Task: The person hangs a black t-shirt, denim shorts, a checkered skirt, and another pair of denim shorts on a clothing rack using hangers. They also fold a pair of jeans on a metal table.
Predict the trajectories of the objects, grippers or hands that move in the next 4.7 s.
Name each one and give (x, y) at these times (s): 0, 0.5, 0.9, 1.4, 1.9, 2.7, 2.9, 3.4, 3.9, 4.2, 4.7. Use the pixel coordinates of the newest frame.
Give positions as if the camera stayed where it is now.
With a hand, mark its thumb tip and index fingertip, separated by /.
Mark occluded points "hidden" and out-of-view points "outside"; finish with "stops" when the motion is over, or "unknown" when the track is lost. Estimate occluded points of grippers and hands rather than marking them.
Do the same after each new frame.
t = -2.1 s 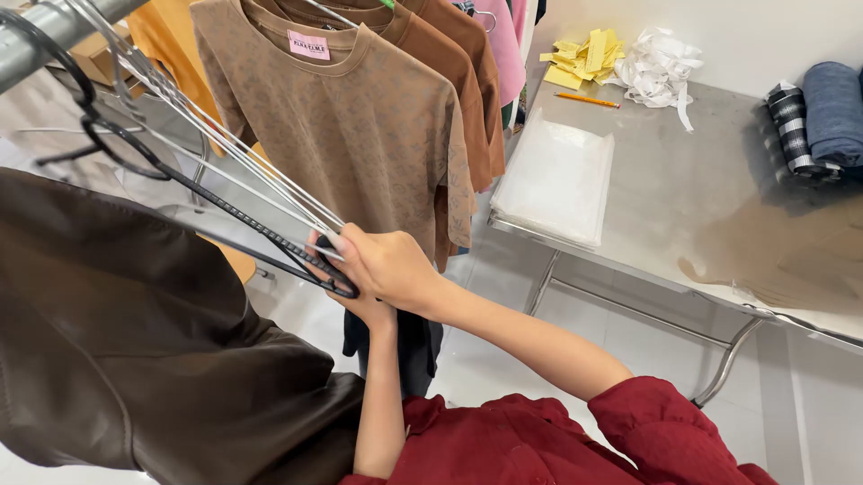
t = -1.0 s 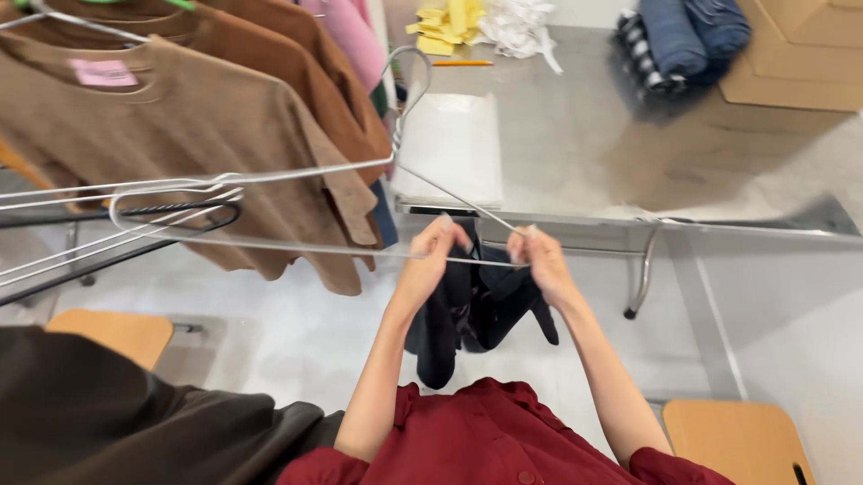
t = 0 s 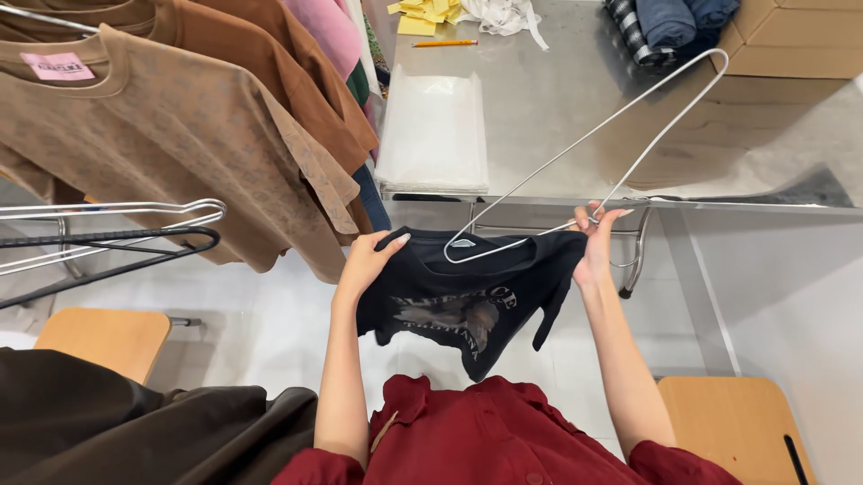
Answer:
black printed t-shirt: (465, 296) (445, 284) (445, 294) (442, 299) (438, 299) (462, 279) (469, 283) (467, 297) (457, 296) (440, 294) (414, 299)
silver wire hanger: (600, 175) (491, 244) (573, 175) (605, 189) (517, 227) (526, 225) (513, 230) (493, 235) (463, 244) (445, 240) (431, 239)
left hand: (405, 239)/(402, 246) (379, 227)/(381, 233) (375, 249)/(376, 256) (375, 236)/(378, 245) (377, 240)/(381, 249) (399, 240)/(397, 233) (418, 241)/(419, 236) (432, 240)/(424, 241) (433, 252)/(418, 253) (422, 249)/(408, 255) (405, 248)/(392, 254)
right hand: (625, 210)/(591, 204) (551, 208)/(523, 239) (594, 205)/(568, 212) (605, 210)/(573, 234) (519, 224)/(527, 247) (536, 211)/(553, 236) (517, 217)/(543, 241) (493, 229)/(512, 249) (470, 242)/(470, 247) (486, 254)/(481, 238) (491, 250)/(483, 237)

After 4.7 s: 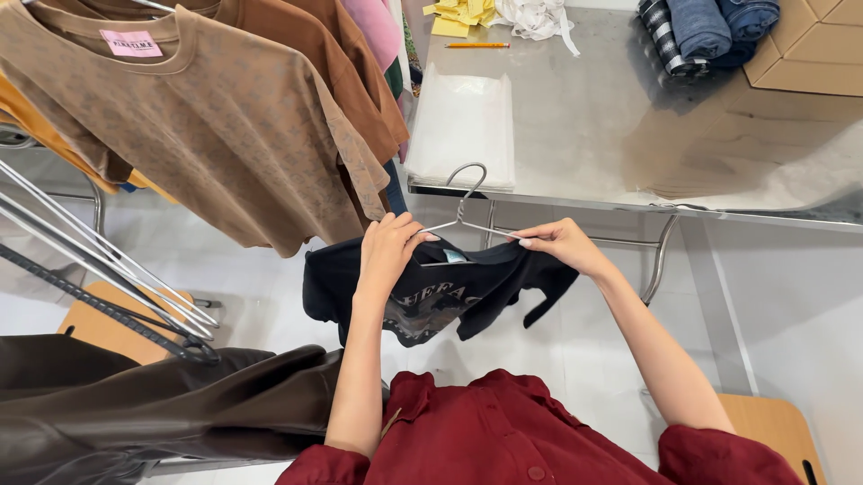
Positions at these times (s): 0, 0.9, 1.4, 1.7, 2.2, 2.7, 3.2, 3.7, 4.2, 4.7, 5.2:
black printed t-shirt: (438, 287) (447, 276) (467, 280) (460, 285) (415, 279) (312, 226) (228, 183) (204, 189) (216, 196) (203, 195) (203, 195)
silver wire hanger: (458, 229) (458, 216) (475, 221) (462, 214) (406, 196) (283, 115) (173, 63) (110, 64) (114, 76) (93, 80) (93, 80)
left hand: (433, 236)/(420, 242) (438, 224)/(430, 226) (446, 220)/(443, 220) (404, 219)/(402, 221) (324, 195)/(320, 200) (301, 152)/(283, 144) (249, 97)/(211, 92) (224, 80)/(188, 80) (261, 97)/(248, 98) (269, 76)/(225, 92) (284, 107)/(259, 81)
right hand: (517, 243)/(510, 230) (575, 228)/(567, 227) (553, 240)/(556, 242) (546, 238)/(550, 241) (508, 216)/(522, 227) (393, 148)/(409, 168) (299, 100)/(320, 125) (228, 85)/(250, 105) (250, 91)/(268, 99) (392, 68)/(391, 64) (432, 51)/(429, 60)

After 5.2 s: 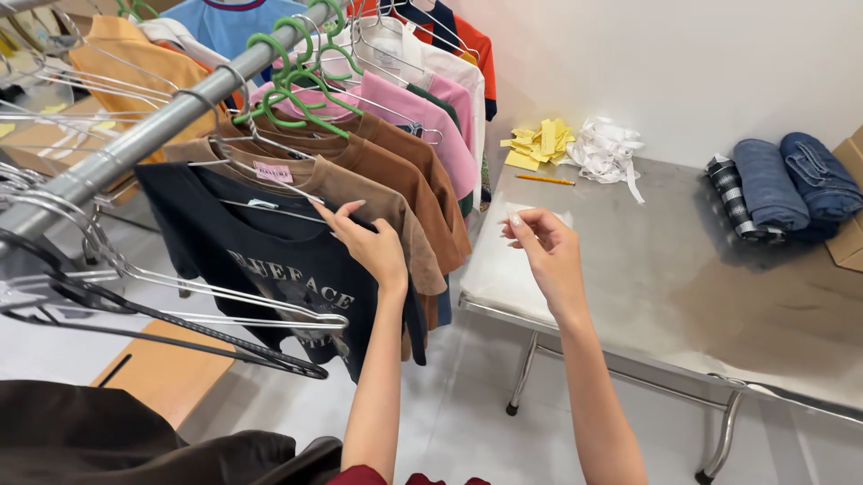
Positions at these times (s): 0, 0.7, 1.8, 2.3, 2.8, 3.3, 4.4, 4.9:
blue denim jeans: (769, 183) (769, 183) (769, 183) (769, 183) (769, 183) (746, 198) (671, 296) (692, 326)
left hand: (374, 227)/(360, 208) (526, 273)/(514, 263) (744, 212)/(747, 217) (763, 207)/(767, 210) (743, 228)/(735, 233) (761, 208)/(721, 224) (643, 275)/(631, 274) (661, 295)/(646, 293)
right hand: (512, 219)/(507, 223) (712, 290)/(704, 288) (788, 259)/(782, 271) (774, 222)/(759, 233) (760, 221)/(759, 230) (761, 238)/(753, 246) (698, 305)/(697, 293) (756, 358)/(763, 360)

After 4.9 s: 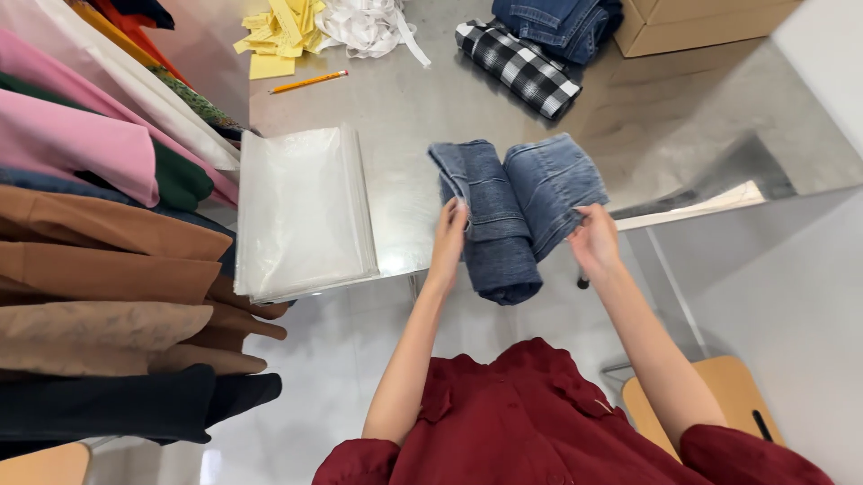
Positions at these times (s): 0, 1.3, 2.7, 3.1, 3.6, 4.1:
blue denim jeans: (510, 213) (608, 189) (612, 195) (611, 194) (627, 202) (684, 226)
left hand: (462, 202)/(456, 197) (524, 225)/(513, 217) (463, 227)/(441, 233) (481, 253)/(479, 222) (472, 239)/(454, 218) (560, 279)/(528, 250)
right hand: (578, 208)/(584, 207) (689, 177)/(697, 171) (651, 204)/(651, 214) (608, 239)/(610, 243) (605, 239)/(588, 237) (549, 237)/(545, 249)

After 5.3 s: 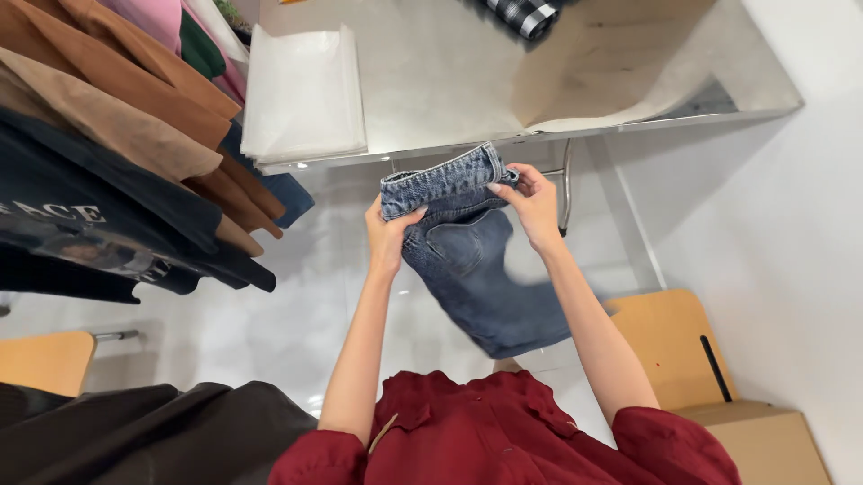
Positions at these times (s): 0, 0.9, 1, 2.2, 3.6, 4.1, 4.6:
blue denim jeans: (465, 256) (404, 250) (400, 252) (273, 284) (86, 330) (130, 322) (278, 295)
silver wire hanger with notched ends: hidden hidden hidden outside outside outside (227, 227)
left hand: (428, 212)/(412, 193) (370, 223)/(370, 234) (326, 225)/(333, 230) (74, 289)/(77, 284) (9, 290)/outside (43, 274)/(45, 261) (126, 239)/(79, 237)
right hand: (489, 187)/(503, 167) (448, 243)/(445, 221) (481, 226)/(475, 202) (386, 149)/(372, 145) outside (132, 189)/(145, 202) (409, 193)/(419, 214)

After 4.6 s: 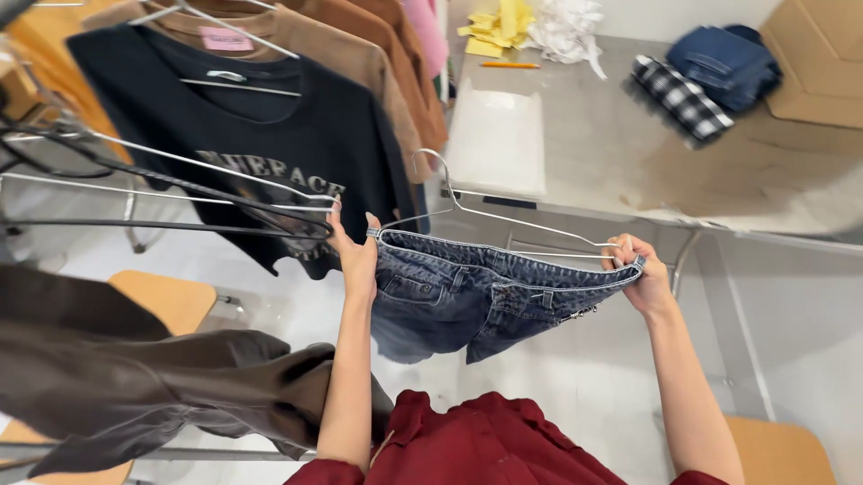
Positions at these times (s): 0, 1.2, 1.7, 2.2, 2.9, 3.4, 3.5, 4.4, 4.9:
blue denim jeans: (479, 296) (584, 385) (597, 373) (585, 366) (579, 364) (538, 334) (523, 321) (428, 261) (341, 225)
silver wire hanger with notched ends: (479, 226) (643, 316) (687, 326) (645, 339) (639, 304) (557, 258) (556, 253) (380, 182) (311, 130)
left hand: (374, 215)/(337, 203) (468, 271)/(488, 281) (512, 271)/(514, 285) (526, 303)/(527, 291) (495, 269)/(498, 277) (476, 234)/(455, 251) (477, 221)/(457, 236) (393, 179)/(328, 170) (367, 155)/(308, 144)
right hand: (625, 240)/(624, 262) (761, 388)/(760, 386) (787, 375)/(768, 357) (731, 364)/(748, 374) (722, 327)/(742, 356) (643, 289)/(660, 304) (602, 273)/(618, 286) (425, 197)/(436, 209) (368, 148)/(379, 163)

